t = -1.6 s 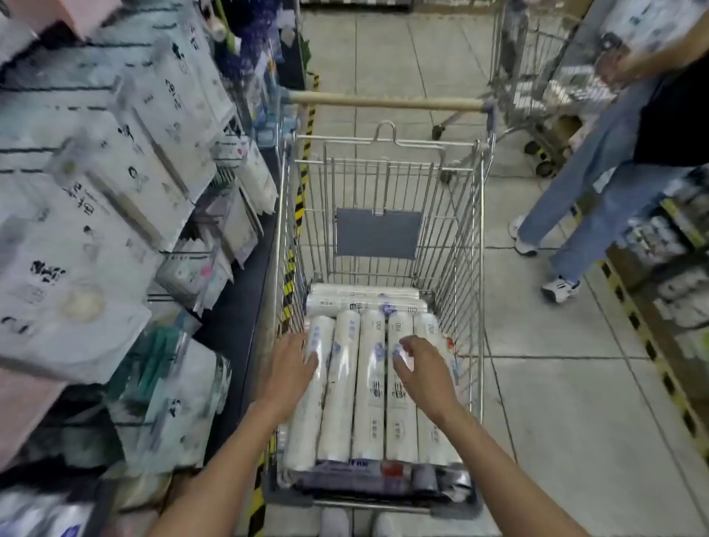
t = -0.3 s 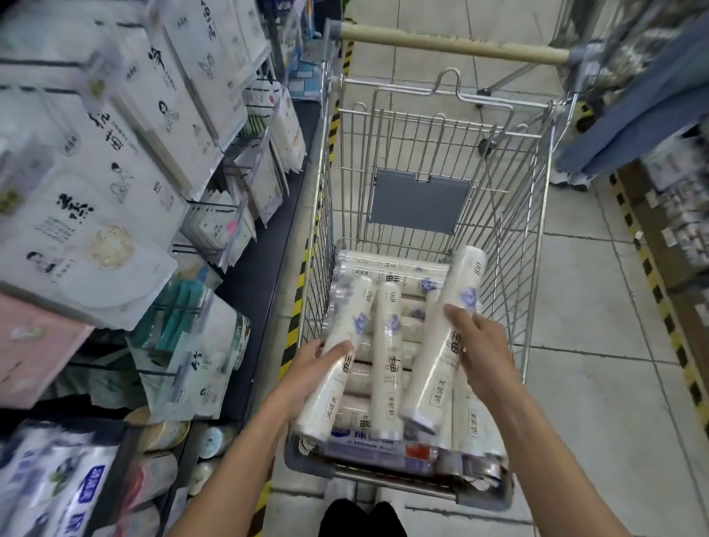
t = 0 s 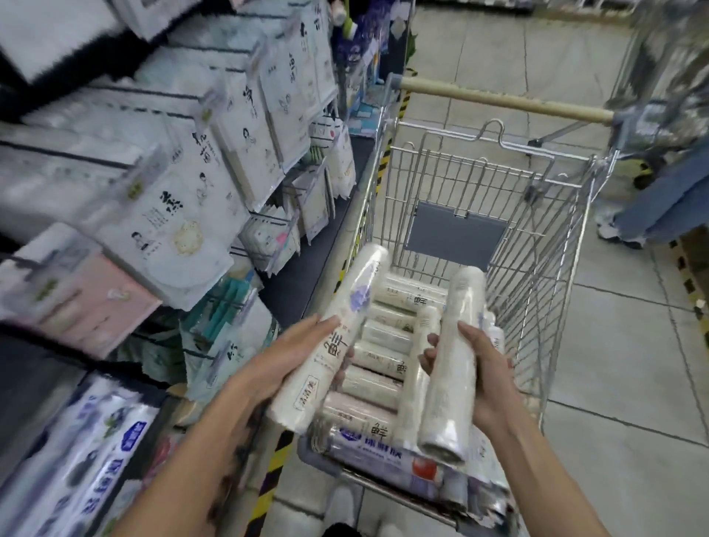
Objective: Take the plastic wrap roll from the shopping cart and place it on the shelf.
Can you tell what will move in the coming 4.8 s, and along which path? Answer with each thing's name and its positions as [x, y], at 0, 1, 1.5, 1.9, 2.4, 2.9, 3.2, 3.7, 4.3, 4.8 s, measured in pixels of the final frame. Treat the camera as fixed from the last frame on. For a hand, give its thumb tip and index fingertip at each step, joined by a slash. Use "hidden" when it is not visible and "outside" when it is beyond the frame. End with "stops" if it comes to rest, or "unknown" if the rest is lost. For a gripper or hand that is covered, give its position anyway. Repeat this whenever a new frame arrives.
cream plastic wrap roll: [330, 338] outside outside outside outside outside outside outside stops
cream plastic wrap roll: [455, 363] outside outside outside outside outside outside outside outside outside
left hand: [341, 322]/[349, 331] outside outside outside outside outside outside outside outside outside
right hand: [455, 324]/[435, 332] outside outside outside outside outside outside outside outside outside

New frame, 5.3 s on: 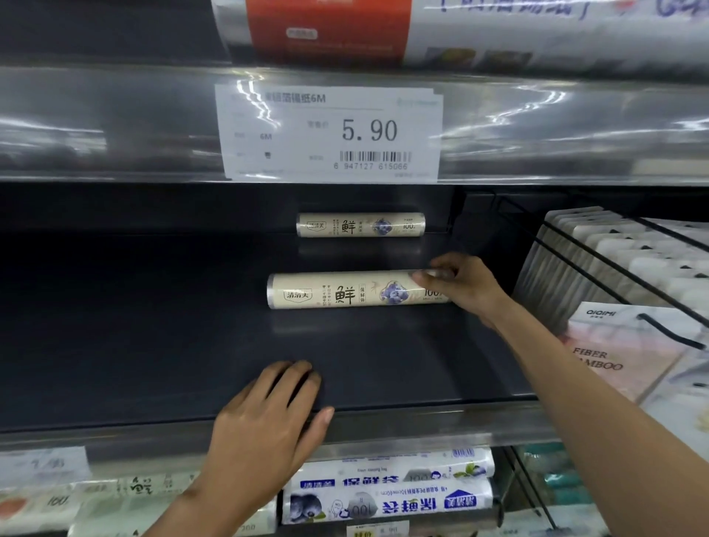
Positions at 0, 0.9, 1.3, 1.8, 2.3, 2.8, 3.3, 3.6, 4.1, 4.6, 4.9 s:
cream plastic wrap roll: [360, 289] [360, 250] [361, 236] [359, 237] hidden hidden hidden hidden hidden [368, 232] [368, 232]
left hand: [329, 394]/[312, 386] [330, 395]/[316, 385] [331, 397]/[311, 381] [330, 397]/[309, 380] [396, 391]/[387, 380] unknown
right hand: [410, 276]/[424, 269] [413, 263]/[412, 230] [413, 248]/[412, 222] [410, 252]/[411, 220] [499, 320]/[494, 304] unknown

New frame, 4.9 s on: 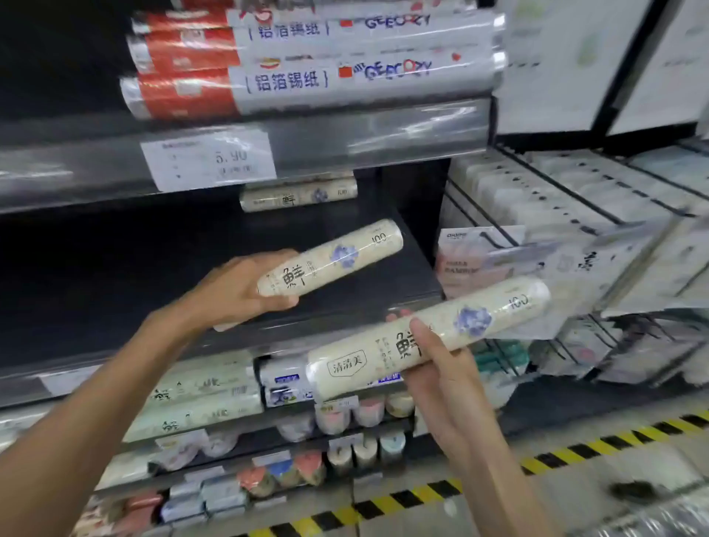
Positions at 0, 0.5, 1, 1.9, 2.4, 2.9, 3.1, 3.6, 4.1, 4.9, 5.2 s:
cream plastic wrap roll: [310, 271] [296, 235] [297, 218] [303, 207] stops
cream plastic wrap roll: [428, 338] [371, 276] [380, 266] [388, 261] [390, 258] [363, 220] [334, 208] [348, 215] [314, 222] [306, 219] [307, 218]
left hand: [300, 302]/[305, 257] [288, 254]/[288, 218] [283, 238]/[287, 203] [288, 219]/[286, 194] [289, 221]/[282, 191] [258, 316]/[247, 306] stops
right hand: [412, 325]/[406, 310] [357, 276]/[359, 257] [377, 257]/[373, 248] [388, 246]/[384, 239] [388, 241]/[388, 237] [363, 196]/[358, 190] [319, 207]/[332, 192] [380, 199]/[395, 191] [346, 228]/[359, 205] [353, 216]/[358, 204] [351, 215]/[361, 201]

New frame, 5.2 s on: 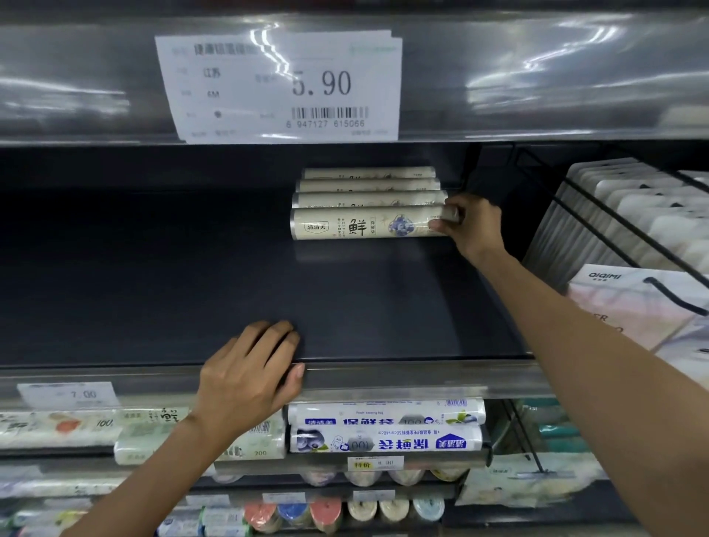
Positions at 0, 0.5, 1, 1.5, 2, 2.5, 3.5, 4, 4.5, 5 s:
cream plastic wrap roll: hidden hidden hidden outside hidden outside [376, 243] stops
cream plastic wrap roll: hidden hidden hidden hidden hidden outside [534, 353] [522, 353] [522, 361] [493, 305]
left hand: [298, 348]/[289, 335] [345, 375]/[338, 353] unknown
right hand: [430, 225]/[445, 209] [550, 398]/[549, 380] unknown

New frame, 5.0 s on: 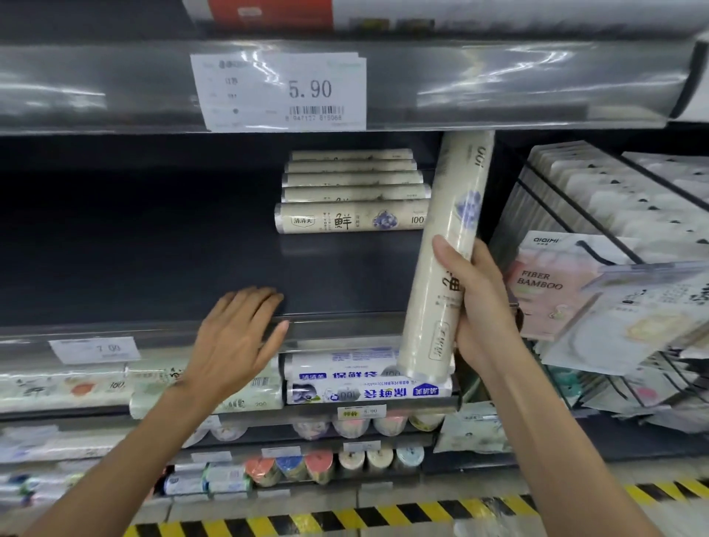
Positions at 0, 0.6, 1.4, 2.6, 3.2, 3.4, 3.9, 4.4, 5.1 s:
cream plastic wrap roll: [446, 257] [404, 229] [361, 241] [362, 236] stops
left hand: [284, 312]/[272, 296] [277, 312]/[272, 296] [278, 312]/[274, 297] [279, 311]/[276, 294] [280, 317]/[271, 301] [312, 327]/[306, 311] outside outside outside
right hand: [434, 240]/[434, 234] [432, 209]/[439, 208] [408, 226]/[432, 220] [421, 251]/[430, 213] [443, 236]/[451, 217] [514, 335]/[509, 319] outside outside outside

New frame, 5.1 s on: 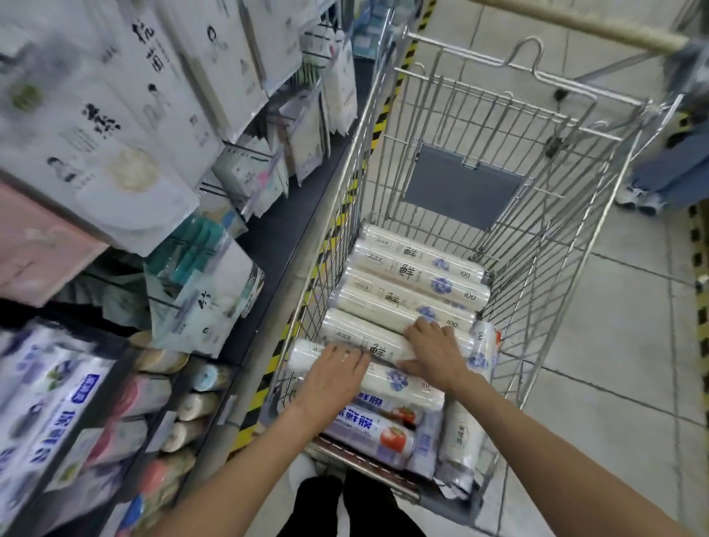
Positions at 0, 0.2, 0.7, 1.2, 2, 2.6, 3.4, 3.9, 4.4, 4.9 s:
cream plastic wrap roll: [366, 374] [319, 376] outside outside outside outside outside stops
cream plastic wrap roll: [388, 344] [398, 329] [197, 373] outside outside outside outside outside outside outside
left hand: [347, 378]/[367, 343] [314, 406]/[314, 351] [49, 505]/[4, 475] outside outside outside outside outside outside outside
right hand: [395, 358]/[405, 330] [405, 349]/[418, 335] [158, 441]/[183, 401] outside outside outside outside outside outside outside

